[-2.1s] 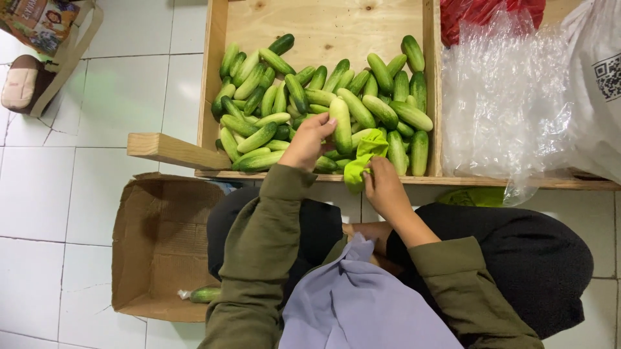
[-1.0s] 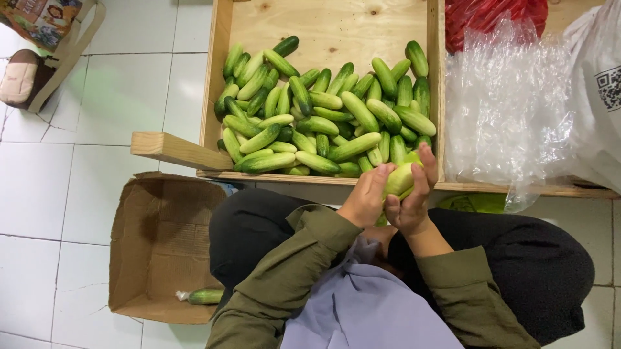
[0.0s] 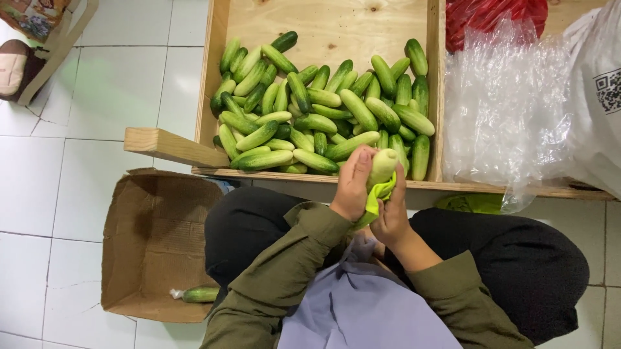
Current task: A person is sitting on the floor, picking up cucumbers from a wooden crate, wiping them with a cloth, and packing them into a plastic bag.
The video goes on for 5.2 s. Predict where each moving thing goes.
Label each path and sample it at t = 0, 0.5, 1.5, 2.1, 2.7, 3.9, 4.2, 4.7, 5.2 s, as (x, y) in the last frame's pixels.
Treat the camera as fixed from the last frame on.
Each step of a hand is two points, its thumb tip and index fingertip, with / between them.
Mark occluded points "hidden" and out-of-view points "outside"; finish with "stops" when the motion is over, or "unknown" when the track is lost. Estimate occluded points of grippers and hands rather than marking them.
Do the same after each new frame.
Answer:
pale green cucumber: (382, 169) (400, 179) (375, 164) (395, 168) (375, 159) (399, 177) (366, 160) (368, 162) (397, 181)
lime green cloth: (378, 197) (396, 199) (374, 191) (389, 178) (380, 176) (403, 181) (374, 182) (377, 183) (410, 172)
left hand: (363, 153)/(383, 164) (388, 169)/(394, 178) (359, 142)/(371, 141) (390, 158)/(395, 161) (362, 145)/(376, 140) (410, 178)/(410, 158) (353, 146)/(366, 139) (353, 145)/(368, 147) (403, 170)/(411, 163)
right hand: (377, 202)/(398, 162) (406, 203)/(423, 150) (357, 201)/(401, 159) (408, 176)/(424, 139) (374, 187)/(392, 149) (427, 164)/(417, 162) (360, 192)/(385, 153) (374, 193)/(383, 157) (418, 170)/(412, 160)

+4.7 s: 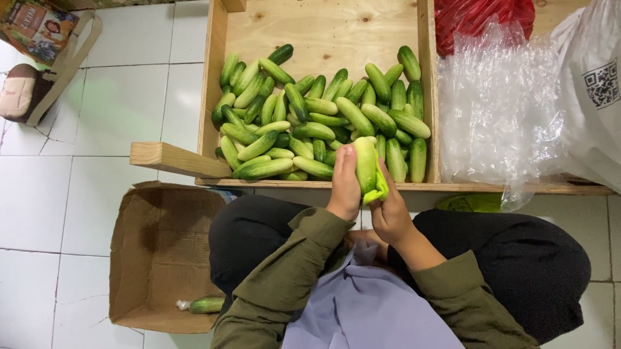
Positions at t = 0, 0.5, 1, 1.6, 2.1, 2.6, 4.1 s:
pale green cucumber: (366, 166) (394, 183) (378, 167) (391, 185) (393, 188) (364, 170) (386, 168)
lime green cloth: (376, 186) (407, 174) (383, 187) (394, 197) (404, 204) (373, 193) (377, 204)
left hand: (350, 150)/(365, 151) (400, 171)/(407, 165) (371, 157)/(385, 155) (401, 178)/(403, 160) (409, 185)/(404, 167) (350, 150)/(365, 146) (382, 164)/(392, 149)
right hand: (373, 195)/(380, 160) (415, 171)/(408, 162) (377, 190)/(384, 158) (417, 179)/(399, 186) (424, 166)/(411, 184) (368, 194)/(373, 161) (388, 179)/(370, 166)

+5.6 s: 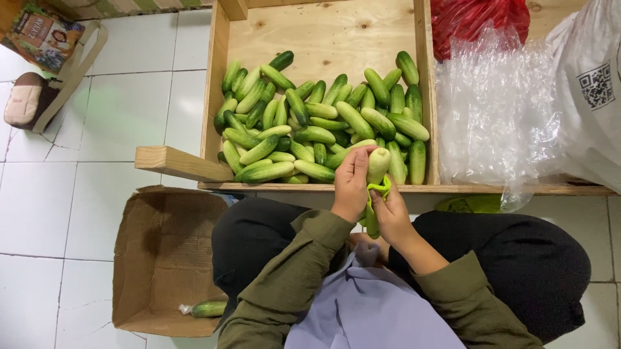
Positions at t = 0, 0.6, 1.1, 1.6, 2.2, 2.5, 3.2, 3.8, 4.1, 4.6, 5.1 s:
pale green cucumber: (377, 169) (401, 185) (387, 178) (390, 186) (376, 186) (374, 178) (349, 158) (378, 176) (431, 181) (455, 172) (448, 172)
lime green cloth: (376, 204) (403, 196) (388, 207) (391, 208) (388, 198) (389, 191) (374, 187) (380, 171) stops
left hand: (361, 150)/(376, 146) (400, 177)/(411, 171) (372, 161)/(394, 163) (403, 174)/(401, 170) (396, 171)/(389, 169) (389, 168)/(382, 169) (338, 139)/(338, 142) (378, 155)/(369, 159) (423, 159)/(420, 168) (458, 143)/(445, 129) (468, 137)/(464, 130)
right hand: (374, 189)/(370, 170) (423, 166)/(401, 181) (404, 172)/(376, 178) (408, 169)/(382, 175) (368, 198)/(375, 184) (371, 184)/(377, 170) (367, 187)/(373, 167) (403, 192)/(397, 159) (423, 192)/(439, 162) (445, 182)/(459, 150) (443, 181)/(449, 151)

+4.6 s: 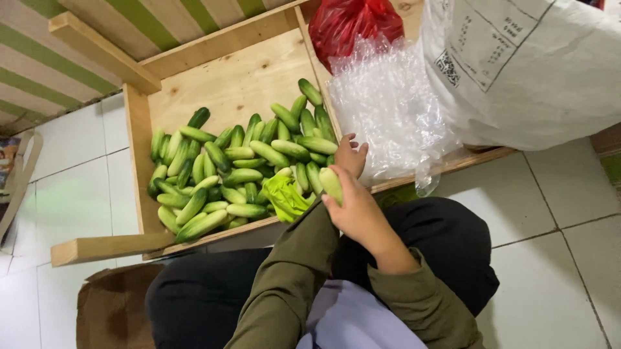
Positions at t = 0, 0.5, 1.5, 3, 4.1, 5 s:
pale green cucumber: (332, 185) (324, 187) (342, 180) (334, 178) (334, 186) (299, 205)
clear plastic bag: hidden (374, 125) (299, 177) (283, 192) (280, 188) (293, 212)
left hand: (366, 146)/(354, 137) (365, 141)/(362, 136) (293, 219)/(284, 217) (279, 205)/(272, 208) (268, 195)/(271, 191) (290, 215)/(290, 194)
right hand: (324, 198)/(331, 164) (318, 198)/(321, 168) (330, 183)/(345, 157) (332, 185)/(352, 167) (331, 187)/(359, 175) (297, 214)/(311, 184)

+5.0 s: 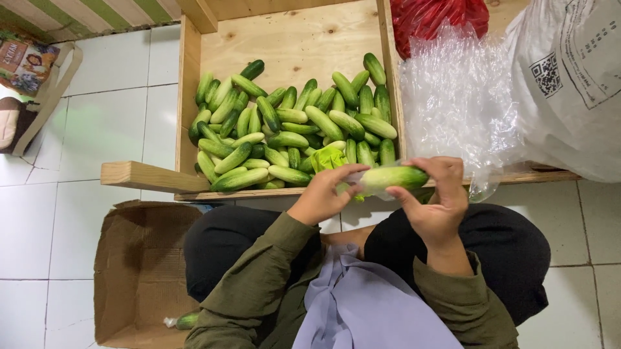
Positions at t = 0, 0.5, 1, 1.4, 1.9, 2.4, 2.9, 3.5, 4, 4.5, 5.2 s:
pale green cucumber: (393, 179) (358, 187) (374, 217) (382, 199) (326, 173) (321, 175) (351, 192) (353, 192) (358, 198) (327, 177) (332, 177)
clear plastic bag: (367, 186) (358, 211) (371, 205) (405, 193) (322, 125) (320, 131) (396, 158) (400, 162) (400, 178) (334, 138) (345, 132)
left hand: (362, 188)/(369, 167) (371, 206)/(371, 185) (383, 210)/(384, 200) (393, 211)/(392, 193) (337, 165)/(339, 155) (337, 156)/(336, 153) (373, 198)/(365, 188) (371, 196)/(368, 187) (374, 205)/(371, 196) (348, 166)/(346, 163) (351, 172)/(347, 169)
right hand: (387, 188)/(413, 160) (364, 214)/(387, 165) (381, 197)/(380, 205) (427, 200)/(433, 205) (361, 184)/(370, 159) (365, 178)/(366, 181) (361, 196)/(373, 168) (406, 170)/(408, 171) (431, 159)/(426, 158) (365, 187)/(366, 161) (354, 181)/(354, 171)

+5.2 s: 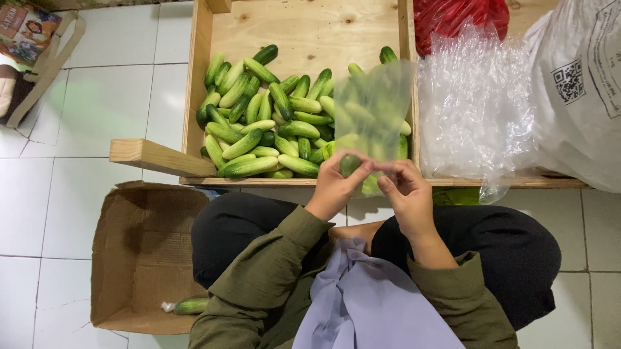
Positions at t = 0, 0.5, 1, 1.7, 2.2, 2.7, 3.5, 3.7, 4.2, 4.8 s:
pale green cucumber: (353, 170) (369, 181) (375, 184) (348, 168) (353, 169) (355, 169) (356, 159) (353, 164) (342, 182) (342, 207)
clear plastic bag: (372, 124) (412, 151) (417, 153) (343, 119) (345, 121) (342, 121) (338, 113) (338, 111) (320, 128) (358, 154)
left hand: (374, 166)/(369, 162) (392, 187)/(388, 182) (398, 190)/(393, 186) (353, 144)/(360, 142) (350, 148)/(360, 144) (346, 145)/(360, 144) (350, 152)/(351, 136) (349, 151)/(355, 130) (344, 158)/(354, 139) (366, 172)/(370, 189)
right hand: (377, 176)/(377, 165) (408, 169)/(406, 163) (435, 162)/(432, 154) (386, 173)/(385, 161) (387, 174)/(390, 163) (351, 193)/(354, 188) (362, 180)/(367, 166) (362, 186)/(367, 169) (357, 198)/(359, 177) (383, 187)/(379, 162)

